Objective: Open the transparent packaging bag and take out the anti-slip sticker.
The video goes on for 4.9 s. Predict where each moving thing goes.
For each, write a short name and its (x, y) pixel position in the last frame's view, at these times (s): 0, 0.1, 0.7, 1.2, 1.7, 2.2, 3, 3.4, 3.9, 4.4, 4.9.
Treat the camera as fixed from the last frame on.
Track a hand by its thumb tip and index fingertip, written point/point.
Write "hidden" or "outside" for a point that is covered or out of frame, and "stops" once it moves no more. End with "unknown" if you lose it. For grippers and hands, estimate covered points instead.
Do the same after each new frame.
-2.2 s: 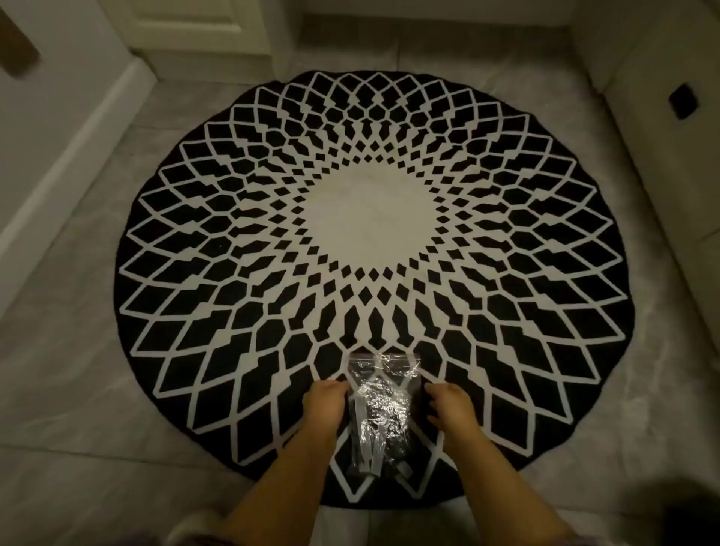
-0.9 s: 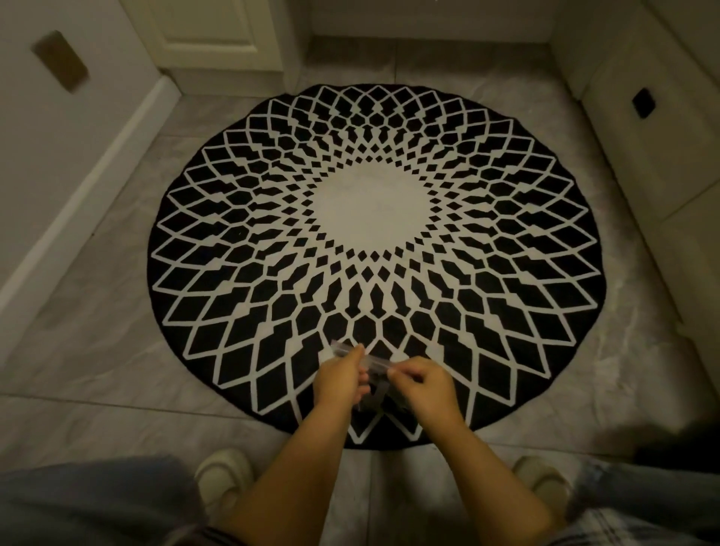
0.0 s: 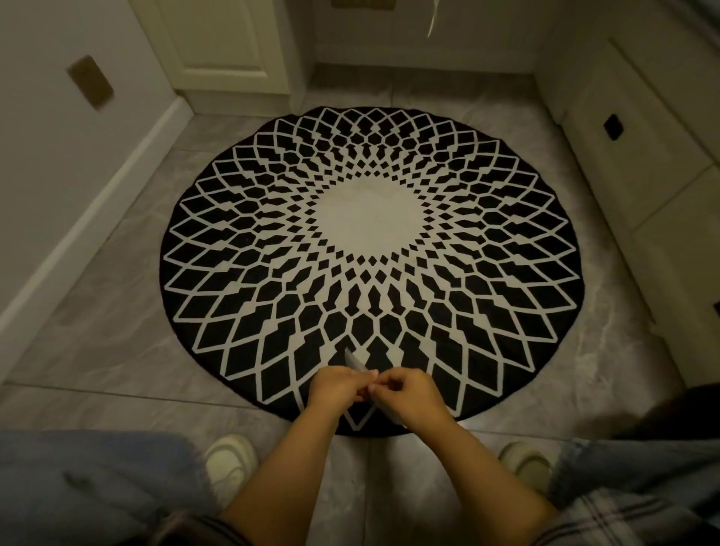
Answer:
transparent plastic zip bag: (371, 385) (374, 389) (375, 391) (382, 379) (368, 373) (366, 377) (395, 423) (415, 499) (394, 506) (388, 489) (378, 460)
bunch of black and white anti-slip strips: hidden hidden hidden (381, 378) (370, 382) (368, 386) (418, 459) (427, 531) (394, 540) (376, 502) (373, 468)
left hand: (373, 371)/(369, 378) (373, 369)/(372, 380) (373, 372)/(374, 391) (354, 362)/(352, 379) (339, 340)/(342, 350) (322, 335)/(312, 344) (383, 412)/(410, 421) unknown
right hand: (368, 384)/(365, 386) (370, 384)/(366, 390) (382, 375)/(378, 385) (412, 355)/(412, 363) (391, 366)/(390, 349) (387, 353)/(382, 347) (373, 385)/(375, 381) (390, 427)/(396, 430) (410, 448)/(422, 456) (413, 452)/(417, 466) (412, 468)/(412, 474)

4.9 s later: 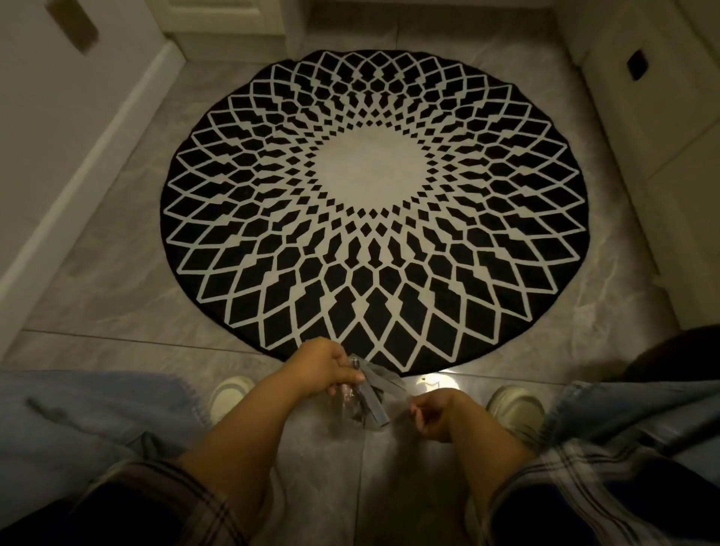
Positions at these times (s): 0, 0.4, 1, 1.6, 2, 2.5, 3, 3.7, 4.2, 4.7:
transparent plastic zip bag: (375, 396) (378, 405) (372, 384) (367, 395) (367, 402) (367, 400) (359, 405) (358, 411) (350, 408) (350, 405)
bunch of black and white anti-slip strips: (369, 403) (381, 407) (371, 384) (369, 395) (367, 405) (393, 403) (375, 400) (361, 407) (354, 403) (391, 414)
left hand: (365, 374)/(353, 374) (372, 385)/(356, 390) (352, 346)/(351, 363) (354, 373)/(346, 375) (345, 387)/(348, 367) (382, 372)/(363, 373) (342, 370)/(346, 358) (338, 380)/(338, 380) (330, 363)/(332, 369) (330, 367)/(332, 371)
right hand: (407, 405)/(407, 410) (407, 407)/(405, 415) (399, 398)/(404, 409) (405, 394)/(407, 400) (411, 382)/(403, 388) (399, 396)/(392, 404) (398, 397)/(393, 401) (398, 393)/(390, 399) (398, 389)/(383, 385) (409, 374)/(393, 388)

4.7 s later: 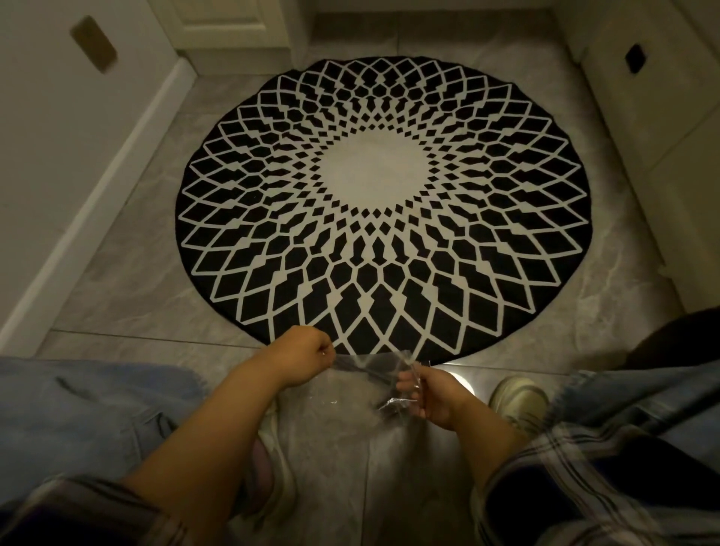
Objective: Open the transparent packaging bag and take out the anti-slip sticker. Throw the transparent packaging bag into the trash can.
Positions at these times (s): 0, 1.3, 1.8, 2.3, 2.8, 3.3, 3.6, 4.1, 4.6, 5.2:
transparent plastic zip bag: (354, 392) (342, 333) (458, 168) outside outside outside (717, 386) outside hidden hidden
bunch of black and white anti-slip strips: (394, 400) (408, 393) stops
left hand: (334, 354)/(336, 359) (289, 303)/(299, 303) (363, 155)/(362, 163) outside outside (692, 274)/(688, 280) (657, 272)/(652, 280) (598, 268)/(597, 277) (571, 260)/(569, 272) (592, 211)/(595, 222)
right hand: (412, 364)/(397, 377) (388, 312)/(386, 317) (522, 118)/(517, 113) outside outside outside outside outside (709, 410)/(702, 398) outside

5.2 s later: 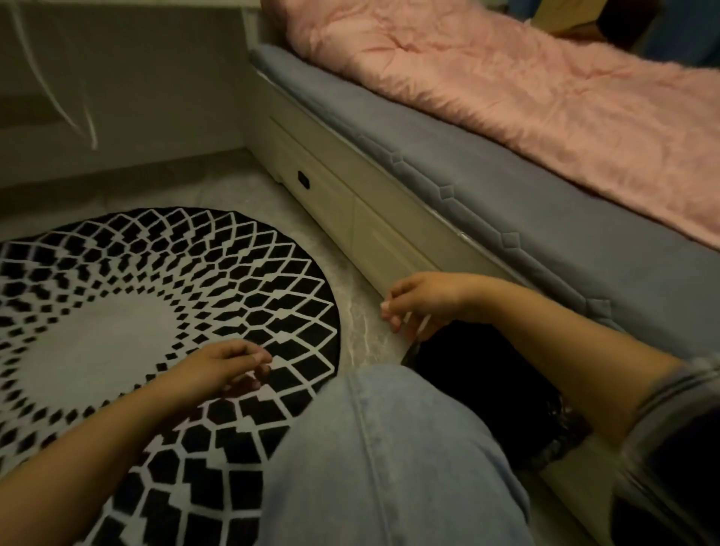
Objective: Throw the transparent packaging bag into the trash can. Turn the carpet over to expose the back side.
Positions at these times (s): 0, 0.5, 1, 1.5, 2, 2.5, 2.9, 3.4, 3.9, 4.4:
left hand: (259, 358)/(271, 361) (58, 388)/(81, 388) outside outside outside outside outside outside outside outside
right hand: (382, 308)/(386, 320) (129, 291)/(149, 295) (137, 521)/(152, 529) outside outside outside outside outside outside outside

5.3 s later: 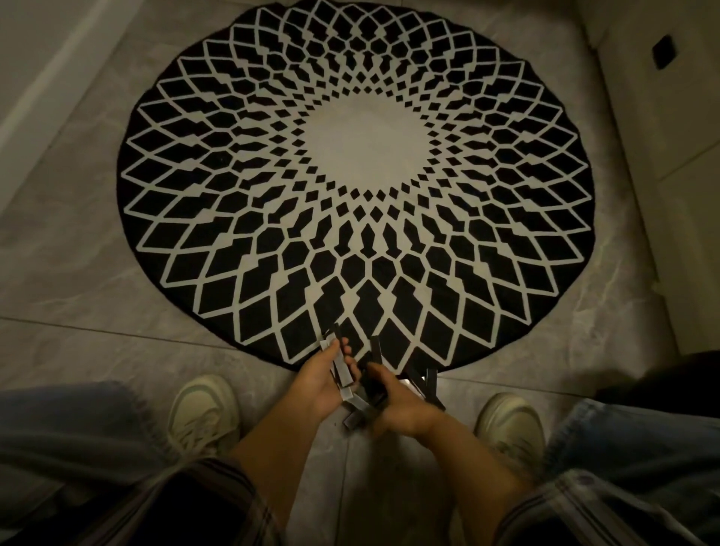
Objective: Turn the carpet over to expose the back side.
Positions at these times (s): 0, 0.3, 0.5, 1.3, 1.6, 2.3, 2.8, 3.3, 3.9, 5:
bunch of black and white anti-slip strips: (343, 371) (334, 360) (332, 362) (319, 340) (319, 368) (330, 359) (295, 369) (301, 375) (297, 376) (291, 377)
bunch of black anti-slip strips: (399, 388) (397, 385) (398, 387) (398, 391) (380, 397) (380, 397) (378, 390) (375, 394) (368, 403) (357, 429)
left hand: (342, 341)/(351, 341) (335, 332)/(345, 332) (331, 333)/(342, 335) (318, 313)/(329, 313) (333, 342)/(337, 348) (339, 331)/(347, 332) (313, 344)/(314, 342) (319, 349)/(320, 353) (315, 352)/(315, 354) (304, 348)/(304, 352)
right hand: (367, 427)/(364, 366) (365, 394)/(363, 387) (355, 399)/(355, 370) (351, 406)/(346, 405) (359, 366)/(355, 365) (351, 313)/(360, 335) (388, 386)/(391, 355) (376, 405)/(381, 364) (364, 410)/(366, 385) (360, 433)/(351, 402)

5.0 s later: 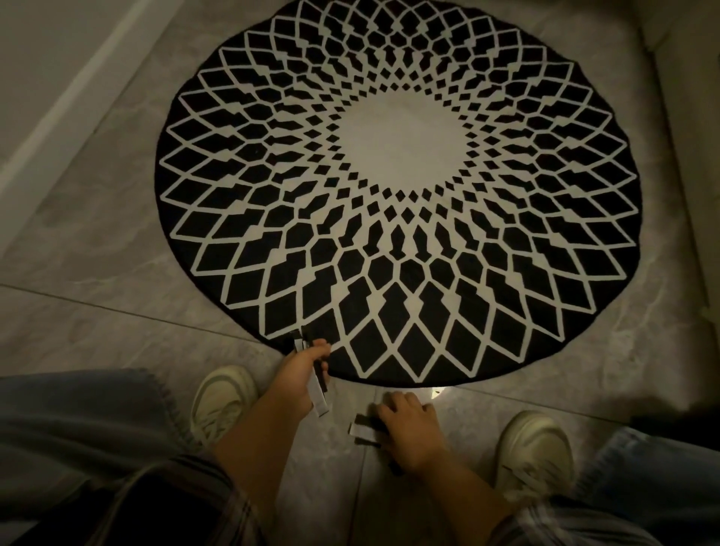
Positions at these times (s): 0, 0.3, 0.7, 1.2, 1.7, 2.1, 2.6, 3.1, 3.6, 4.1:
bunch of black and white anti-slip strips: (314, 376) (307, 373) (292, 373) (297, 370) (285, 303) (278, 306) (270, 347) (279, 286) (312, 173) (331, 148)
bunch of black anti-slip strips: (377, 435) (378, 454) (407, 456) (407, 456) (407, 456) (407, 456) (407, 456) (407, 456) hidden hidden
round black and white patterned carpet: (402, 159) (402, 159) (401, 157) (404, 156) (404, 153) (406, 151) (404, 179) (405, 201) (399, 199) (398, 190)
left hand: (329, 348)/(328, 352) (326, 349)/(326, 356) (304, 355)/(300, 363) (301, 354)/(303, 367) (290, 314)/(279, 296) (279, 316)/(275, 300) (261, 377)/(271, 347) (265, 310)/(280, 303) (313, 184)/(313, 170) (330, 155)/(327, 150)
right hand: (379, 438)/(371, 406) (375, 460)/(374, 426) (455, 388)/(477, 374) (476, 370)/(511, 366) (497, 346)/(504, 333) (505, 330)/(497, 331) (507, 391)/(509, 380) (536, 349)/(532, 346) (518, 233)/(519, 234) (506, 200)/(508, 206)

